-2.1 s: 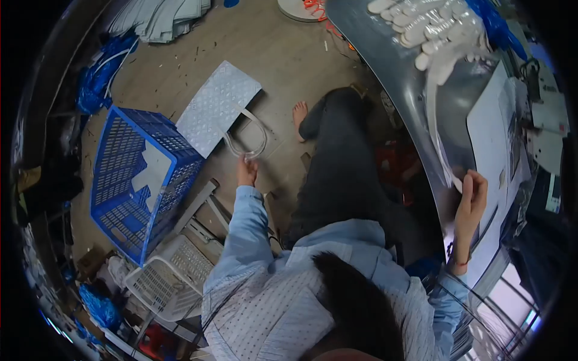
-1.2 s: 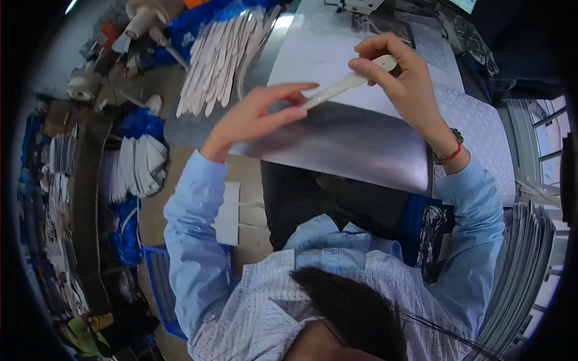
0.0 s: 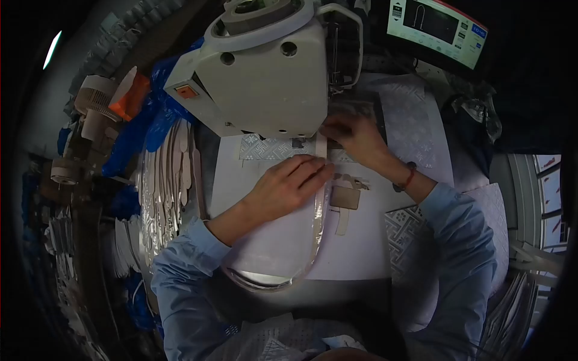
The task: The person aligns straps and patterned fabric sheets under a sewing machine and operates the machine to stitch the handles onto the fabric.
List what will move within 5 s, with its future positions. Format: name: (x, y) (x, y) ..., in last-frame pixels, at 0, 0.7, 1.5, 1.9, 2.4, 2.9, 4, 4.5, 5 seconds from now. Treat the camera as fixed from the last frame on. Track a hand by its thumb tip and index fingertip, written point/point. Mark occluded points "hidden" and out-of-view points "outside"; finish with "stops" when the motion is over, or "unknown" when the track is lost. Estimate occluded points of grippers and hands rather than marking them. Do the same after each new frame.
cream plastic-wrapped handle strap: (303, 269) (295, 260) (292, 259) (293, 261) (288, 261) stops
silver patterned fabric sheet: (397, 122) (397, 122) (397, 122) (331, 156) (329, 157) (328, 157) (322, 151) (344, 152) (342, 147)
left hand: (312, 183)/(328, 167) (301, 169)/(314, 156) (299, 174)/(313, 156) (297, 177)/(310, 157) (293, 181)/(307, 161) (294, 176)/(307, 160) (288, 187)/(301, 167) (241, 168)/(250, 149) (251, 120)/(253, 109)
right hand: (325, 131)/(327, 127) (330, 142)/(323, 138) (335, 136)/(318, 131) (332, 148)/(319, 149) (333, 149)/(318, 148) (334, 148)/(317, 147) (331, 179)/(320, 169) (402, 103)/(414, 91) (423, 78)/(417, 77)

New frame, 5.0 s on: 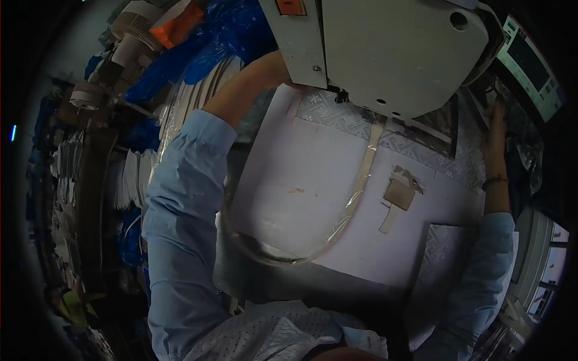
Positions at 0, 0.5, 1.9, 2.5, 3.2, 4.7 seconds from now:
cream plastic-wrapped handle strap: (323, 247) (311, 254) (248, 222) (251, 223) (247, 234) (247, 241)
silver patterned fabric sheet: (397, 140) (390, 144) (346, 127) (347, 127) (329, 117) (339, 115)
left hand: (322, 75)/(324, 66) (320, 85)/(321, 70) (246, 66)/(241, 52) (254, 65)/(249, 46) (257, 58)/(255, 50) (236, 94)/(253, 53)
right hand: (492, 103)/(485, 100) (480, 106)/(487, 109) (422, 193)/(435, 165) (423, 192)/(437, 164) (431, 190)/(437, 164) (429, 191)/(436, 169)

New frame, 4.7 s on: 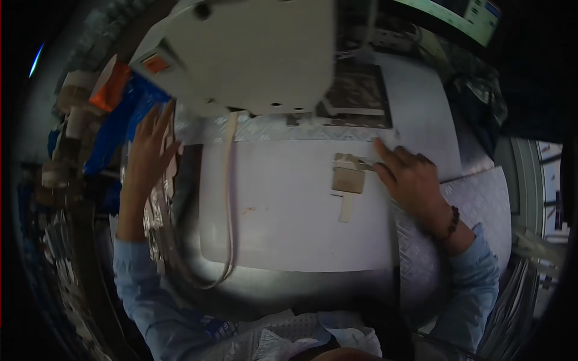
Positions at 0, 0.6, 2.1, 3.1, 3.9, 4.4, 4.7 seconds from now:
cream plastic-wrapped handle strap: (228, 269) (262, 289) (250, 302) (274, 283) (263, 278) stops
silver patterned fabric sheet: (266, 129) (255, 126) (255, 126) (255, 126) (255, 126) (255, 126) (260, 126)
left hand: (173, 142)/(172, 102) (263, 249)/(280, 243) (278, 293)/(325, 250) (305, 165)/(326, 145) (298, 148)/(313, 132) (294, 157)/(316, 137) (293, 161)/(309, 137)
right hand: (379, 169)/(379, 145) (296, 294)/(290, 291) (261, 320)/(266, 301) (326, 114)/(317, 99) (334, 121)/(318, 112) (333, 109)/(316, 100) (344, 136)/(313, 122)

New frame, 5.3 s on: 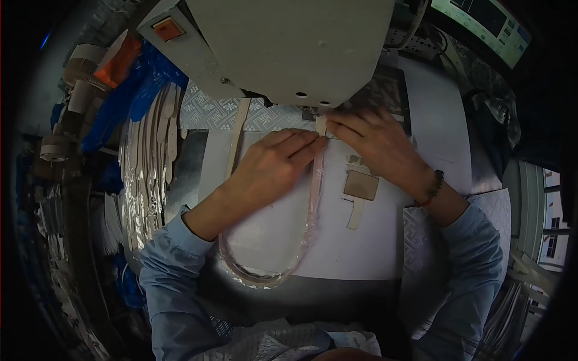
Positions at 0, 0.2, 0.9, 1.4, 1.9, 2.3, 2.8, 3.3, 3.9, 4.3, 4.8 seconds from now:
cream plastic-wrapped handle strap: (260, 282) (261, 282) (263, 286) (257, 298) (259, 277) (259, 278) (259, 278) (252, 275) (203, 316) (245, 276) hidden
silver patterned fabric sheet: (275, 117) (272, 117) (272, 117) (267, 125) (275, 118) (275, 118) (275, 118) (280, 118) (85, 238) (151, 280) (210, 281)
silver patterned fabric sheet: (428, 251) (428, 251) (428, 251) (428, 251) (428, 251) (428, 251) (428, 251) (428, 251) (428, 251) (423, 221) (436, 243)
left hand: (303, 160)/(321, 140) (303, 158)/(319, 141) (302, 161)/(319, 145) (294, 187)/(310, 166) (296, 189)/(316, 167) (172, 150)/(175, 128) (184, 115)/(186, 110) (232, 99)/(228, 80) (97, 270)/(84, 262) (175, 298)/(166, 299) (172, 272)/(168, 271)
right hand: (351, 140)/(335, 127) (350, 138)/(334, 125) (350, 144)/(335, 131) (346, 182)/(329, 165) (342, 202)/(338, 176) (340, 212)/(335, 181) (339, 218)/(335, 194) (336, 220)/(332, 198) (355, 181)/(352, 174) (400, 139)/(392, 125) (444, 215)/(432, 165)

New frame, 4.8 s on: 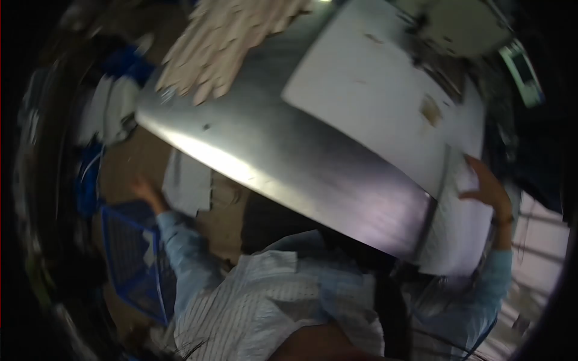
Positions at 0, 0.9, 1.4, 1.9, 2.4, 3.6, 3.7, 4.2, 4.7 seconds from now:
silver patterned fabric sheet: (456, 217) (465, 238) (525, 211) (447, 125) (412, 129) (402, 98) stops
left hand: (149, 176)/(145, 173) (453, 242)/(468, 230) (469, 216)/(483, 208) (498, 75)/(481, 50) (383, 38)/(407, 39) (396, 25)/(405, 16) (385, 34)/(395, 23) (375, 36)/(380, 13) (410, 117)/(414, 71)
right hand: (464, 198)/(467, 157) (523, 206)/(519, 200) (551, 242)/(553, 233) (529, 115)/(530, 92) (487, 139)/(486, 119) (486, 104)/(484, 90) (485, 98)/(482, 88) (489, 106)/(487, 112) (488, 116)/(492, 116)

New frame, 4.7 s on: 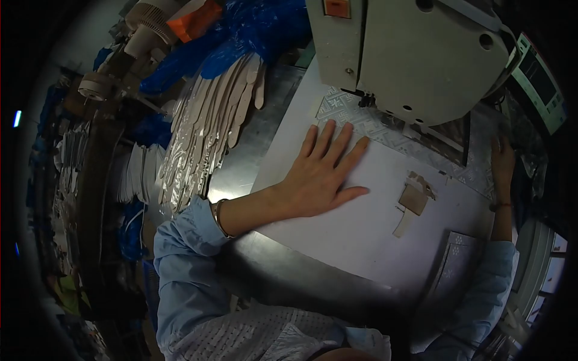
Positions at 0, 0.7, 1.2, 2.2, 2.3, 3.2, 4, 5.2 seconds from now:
silver patterned fabric sheet: (406, 144) (406, 145) (409, 147) (428, 159) (428, 159) (426, 159) (420, 157) (420, 157)
left hand: (364, 193)/(364, 141) (364, 192)/(365, 137) (357, 188)/(356, 134) (336, 175)/(345, 128) (335, 176)/(345, 129) (332, 174)/(344, 131) outside (261, 77)/(256, 72)

